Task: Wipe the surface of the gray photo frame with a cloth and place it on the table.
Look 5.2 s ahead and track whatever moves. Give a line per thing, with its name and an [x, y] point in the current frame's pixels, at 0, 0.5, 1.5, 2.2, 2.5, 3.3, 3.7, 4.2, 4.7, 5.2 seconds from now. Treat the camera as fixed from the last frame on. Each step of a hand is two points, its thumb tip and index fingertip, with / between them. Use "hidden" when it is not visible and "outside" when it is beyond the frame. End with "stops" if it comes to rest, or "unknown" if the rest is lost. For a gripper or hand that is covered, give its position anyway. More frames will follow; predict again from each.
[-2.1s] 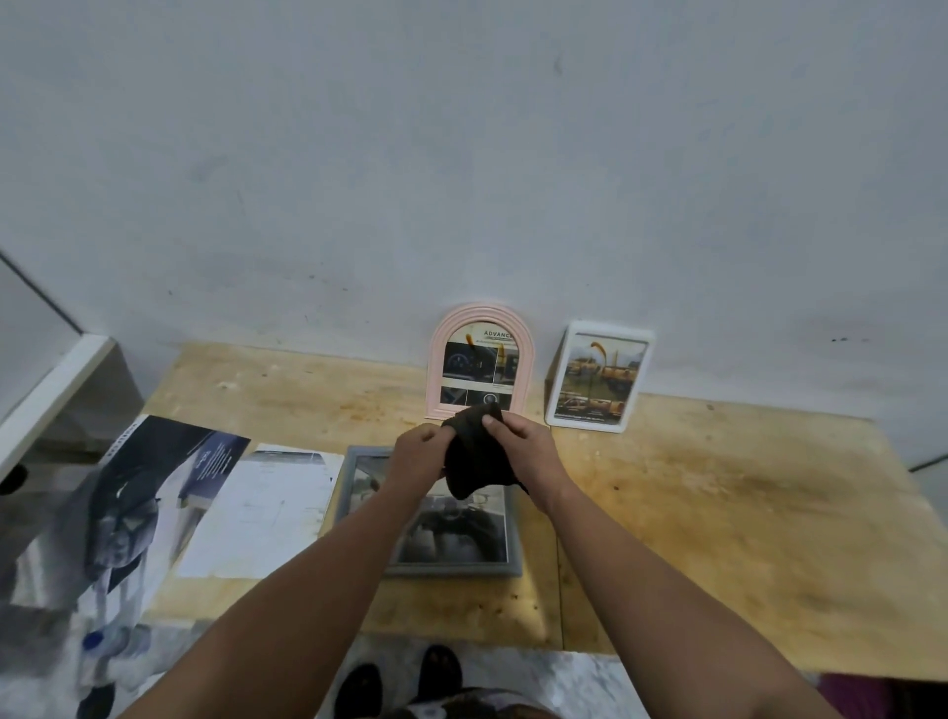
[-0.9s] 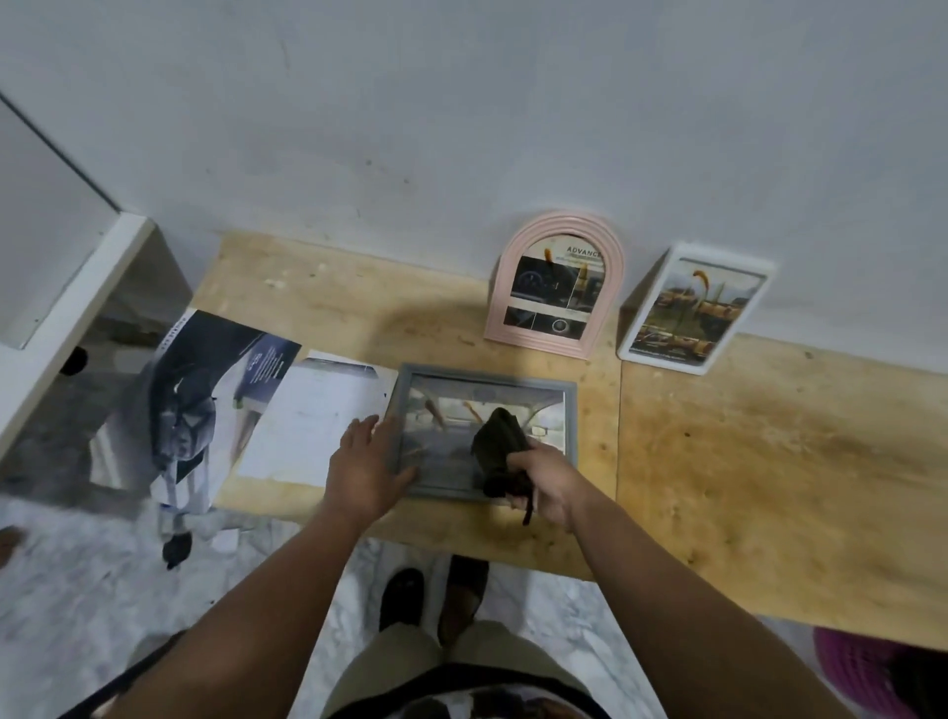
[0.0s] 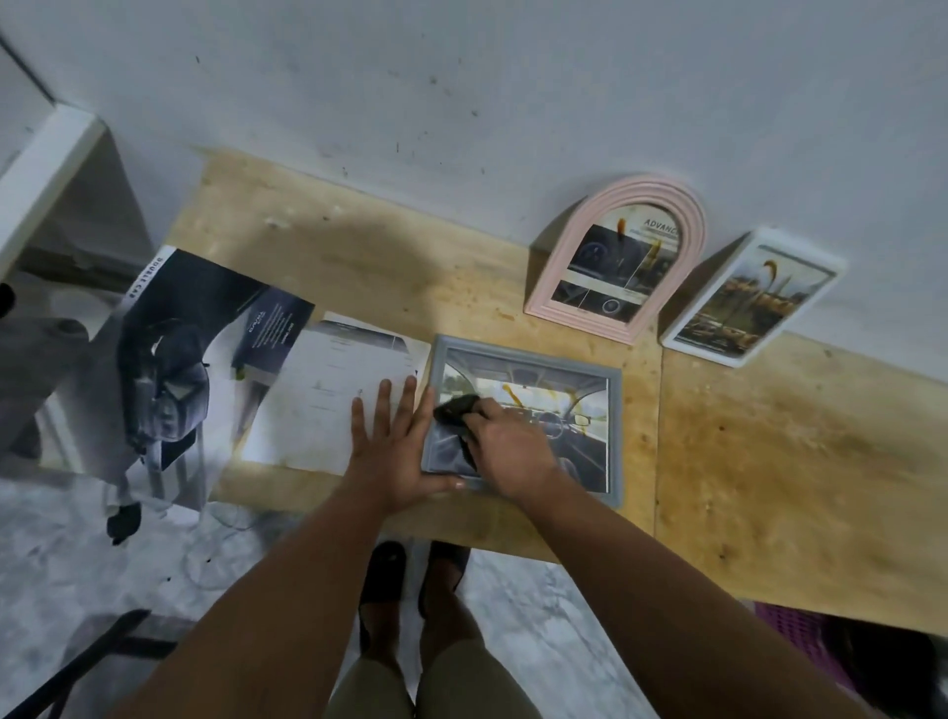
black cloth: [458, 418] [489, 384] [520, 440] [481, 382] [464, 423] [507, 395] [501, 421] [515, 460] [503, 442] [520, 395]
right hand: [470, 435]/[467, 418] [496, 378]/[489, 378] [513, 430]/[510, 426] [481, 383]/[482, 372] [471, 426]/[472, 417] [512, 393]/[513, 386] [508, 415]/[509, 407] [514, 452]/[506, 443] [514, 444]/[507, 428] [532, 423]/[524, 390]

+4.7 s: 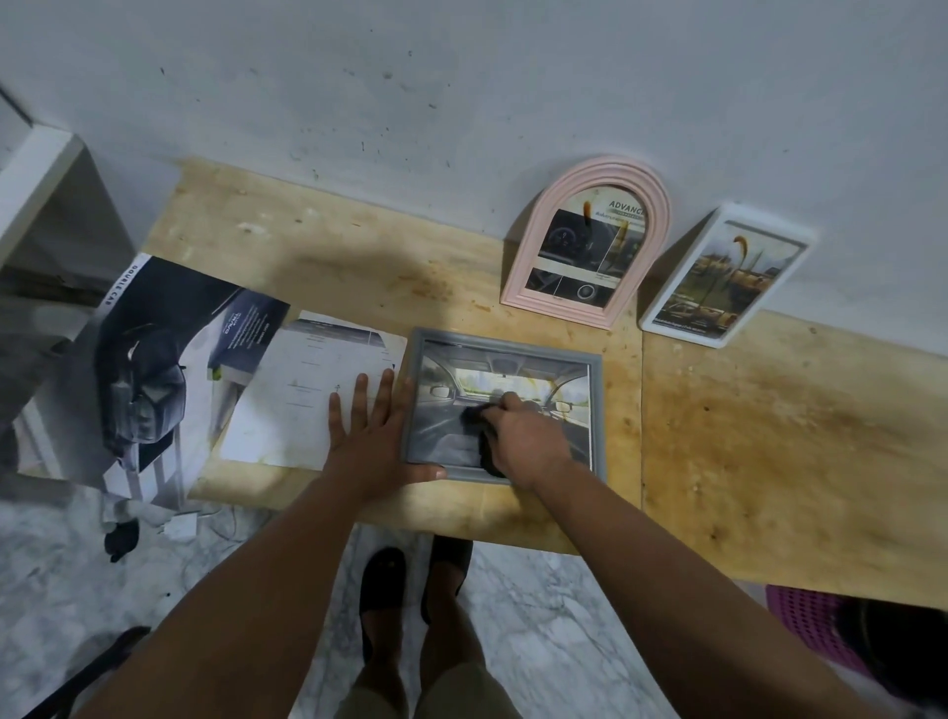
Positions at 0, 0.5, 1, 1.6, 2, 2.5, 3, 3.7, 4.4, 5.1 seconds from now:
black cloth: [481, 430] [498, 383] [469, 441] [524, 384] [505, 417] [526, 422] [540, 401] [576, 401] [542, 442] [543, 386]
right hand: [492, 432]/[486, 417] [511, 411]/[502, 378] [477, 464]/[472, 441] [535, 397]/[523, 376] [510, 434]/[509, 410] [545, 416]/[519, 403] [559, 425]/[543, 392] [600, 402]/[579, 383] [562, 461]/[553, 431] [562, 402]/[547, 372]

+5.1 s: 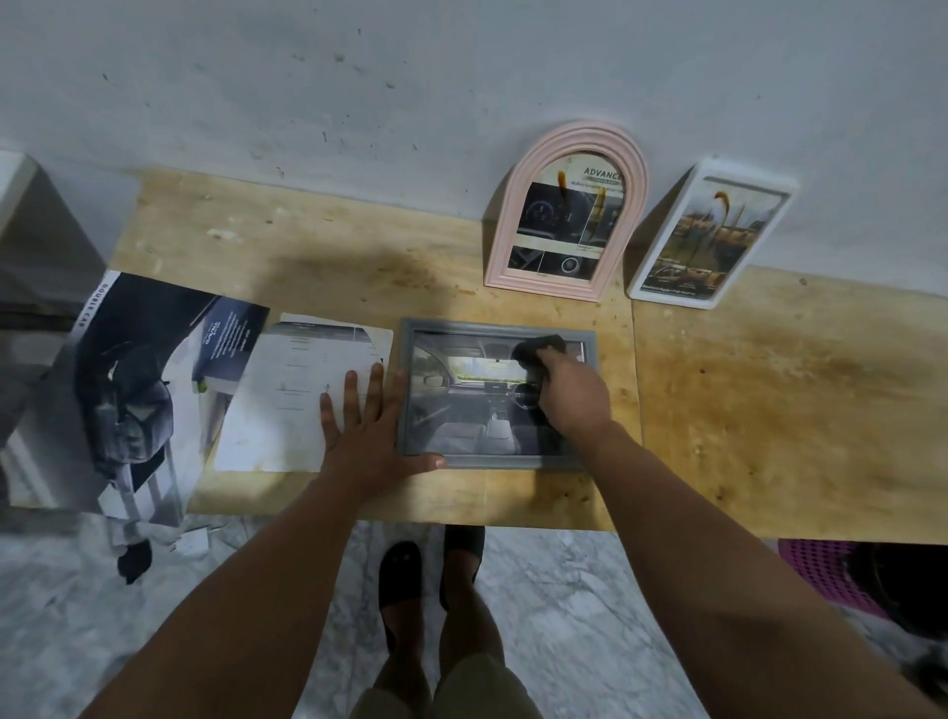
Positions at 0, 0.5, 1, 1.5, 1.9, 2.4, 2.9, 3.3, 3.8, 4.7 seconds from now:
black cloth: [535, 365] [472, 422] [557, 399] [560, 399] [549, 443] [548, 381] [519, 355] [419, 403] [451, 342] [549, 439]
right hand: [555, 379]/[537, 350] [497, 449]/[476, 420] [579, 406]/[561, 373] [589, 394]/[569, 370] [566, 450]/[553, 442] [562, 397]/[559, 380] [530, 351]/[515, 336] [433, 419]/[423, 392] [466, 350]/[459, 328] [571, 443]/[555, 431]

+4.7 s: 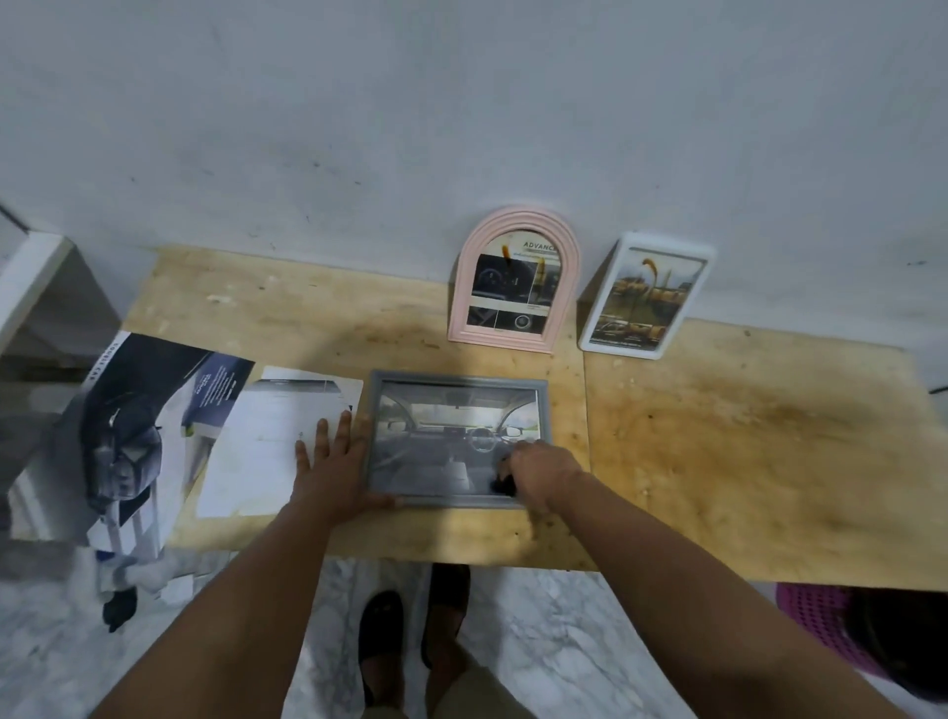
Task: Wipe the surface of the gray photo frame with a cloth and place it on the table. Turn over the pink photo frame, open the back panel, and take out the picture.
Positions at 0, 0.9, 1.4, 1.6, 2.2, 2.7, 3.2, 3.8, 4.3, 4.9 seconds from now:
black cloth: [507, 480] [618, 488] [614, 492] [643, 492] [619, 476] stops
gray photo frame: [456, 440] [456, 440] [460, 442] [459, 443] [455, 453] [367, 328] [337, 270] [335, 256] stops
left hand: [405, 498]/[361, 414] [391, 510]/[348, 443] [383, 470]/[351, 421] [391, 451]/[365, 421] [383, 410]/[361, 399] [247, 304]/[255, 295] [259, 271]/[233, 246] [266, 265]/[252, 240] [388, 283]/[386, 265] [485, 272]/[452, 252]
right hand: [517, 483]/[507, 472] [608, 478]/[632, 451] [611, 481]/[626, 468] [580, 455]/[585, 444] [524, 476]/[532, 481] [451, 350]/[464, 343] [395, 281]/[425, 272] [383, 278]/[426, 266] [498, 323]/[505, 319] [560, 286]/[570, 272]

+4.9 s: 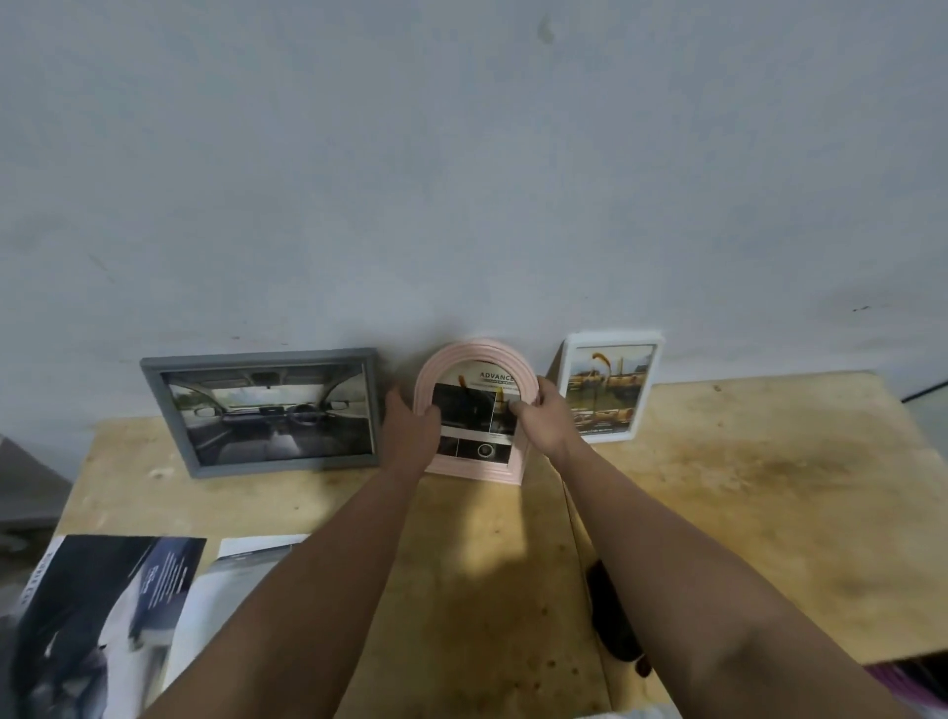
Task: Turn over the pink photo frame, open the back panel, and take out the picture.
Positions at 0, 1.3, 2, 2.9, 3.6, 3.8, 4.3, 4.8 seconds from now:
pink arched photo frame: [476, 411] hidden [414, 632] [438, 591] [450, 596] [460, 605] [464, 581] [463, 594]
brown arched back panel: hidden hidden [419, 608] [438, 579] [454, 582] [477, 529] [468, 438] [466, 445]
arched dark car picture: [476, 412] hidden hidden hidden hidden [461, 614] [461, 614] [459, 600]
left hand: [431, 408]/[395, 388] [485, 551]/[478, 532] [382, 677]/[366, 634] [394, 606]/[370, 565] [383, 596]/[372, 562] [375, 591]/[366, 567] [395, 590]/[393, 575] [405, 604]/[396, 587]
right hand: [511, 406]/[518, 388] [483, 501]/[504, 535] [526, 647]/[518, 659] [490, 577]/[516, 564] [513, 580]/[519, 575] [542, 525]/[531, 522] [513, 430]/[514, 434] [503, 528]/[505, 536]

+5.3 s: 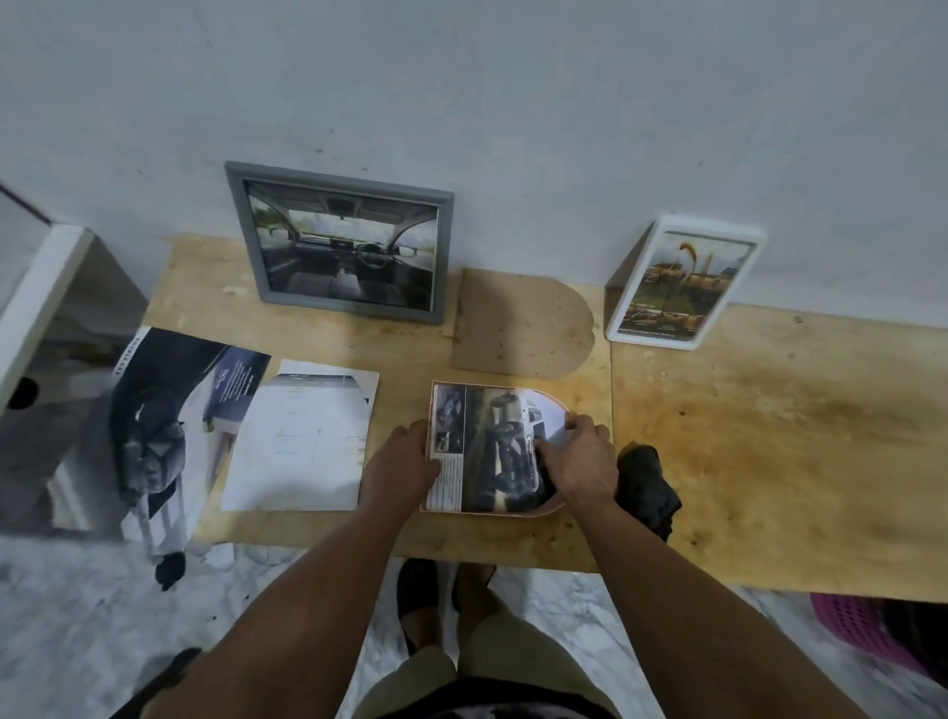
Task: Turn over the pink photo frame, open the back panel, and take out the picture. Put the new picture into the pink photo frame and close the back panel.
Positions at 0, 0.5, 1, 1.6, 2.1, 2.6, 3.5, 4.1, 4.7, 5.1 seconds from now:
arched dark car picture: [493, 449] [527, 440] [348, 425] [167, 441] [155, 432] stops
white-backed arched picture: [298, 442] [298, 442] [298, 442] [298, 442] [298, 442] [302, 442] [416, 399] [492, 454] stops
left hand: [443, 456]/[433, 432] [420, 415]/[419, 437] [282, 450]/[288, 448] [112, 496]/[67, 505] [171, 463]/[162, 456] [292, 495]/[282, 471] [368, 435]/[362, 419] [431, 468]/[431, 435] [452, 466]/[439, 421] [455, 461]/[445, 415]
right hand: [538, 438]/[566, 423] [599, 420]/[587, 412] [412, 374]/[406, 360] [194, 384]/[208, 364] [299, 394]/[295, 386] [333, 426]/[359, 395] [450, 444]/[460, 425] [552, 488]/[570, 482] [530, 484]/[532, 450] [520, 505]/[532, 472]

